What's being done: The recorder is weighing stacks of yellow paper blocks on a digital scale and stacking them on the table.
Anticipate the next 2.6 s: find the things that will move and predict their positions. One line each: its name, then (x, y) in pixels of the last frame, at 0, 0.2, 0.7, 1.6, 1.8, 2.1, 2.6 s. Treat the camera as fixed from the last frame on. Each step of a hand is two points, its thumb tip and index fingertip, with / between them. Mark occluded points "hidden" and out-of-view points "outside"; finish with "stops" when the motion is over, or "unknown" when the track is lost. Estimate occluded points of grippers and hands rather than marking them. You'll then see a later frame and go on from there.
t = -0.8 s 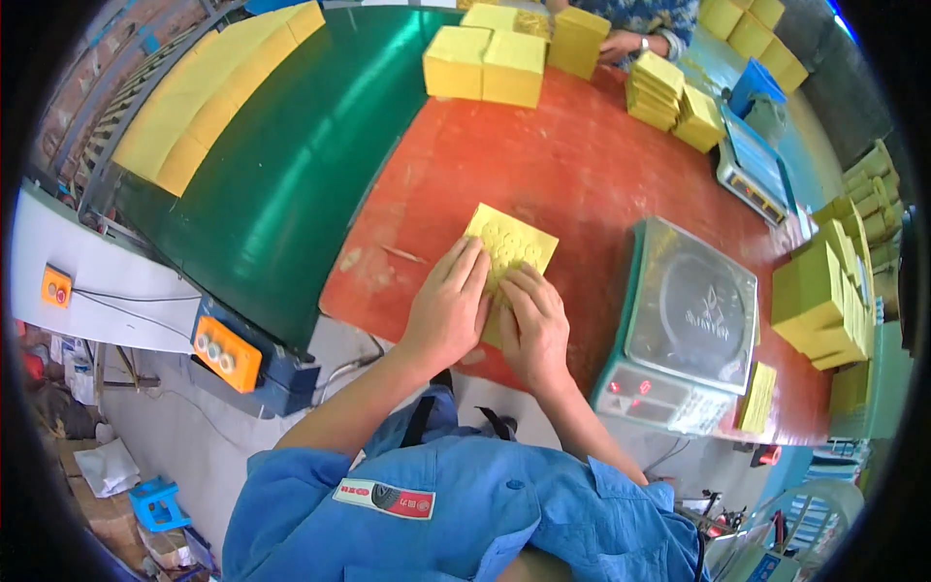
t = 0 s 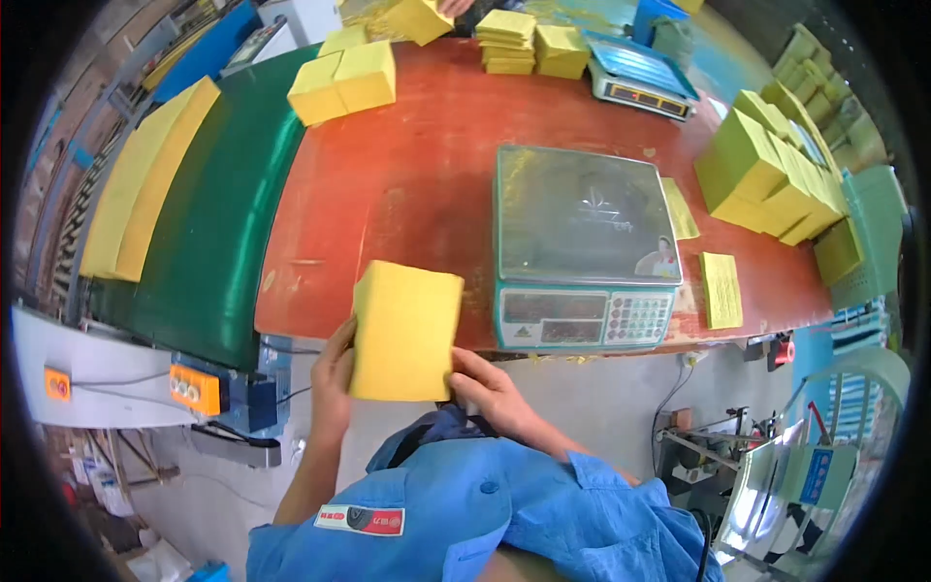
yellow paper stack: (406, 332) (420, 283) (614, 185) (605, 181) stops
left hand: (362, 355)/(364, 326) (362, 313)/(391, 296) (568, 215)/(589, 212) (344, 162)/(345, 129) (325, 114)/(321, 98) (362, 78)/(355, 64) (385, 108)/(381, 84)
right hand: (458, 382)/(448, 352) (463, 354)/(460, 305) (637, 187)/(632, 164) (394, 144)/(385, 106) (371, 97)/(368, 69) (381, 62)/(381, 47) (383, 65)/(387, 58)

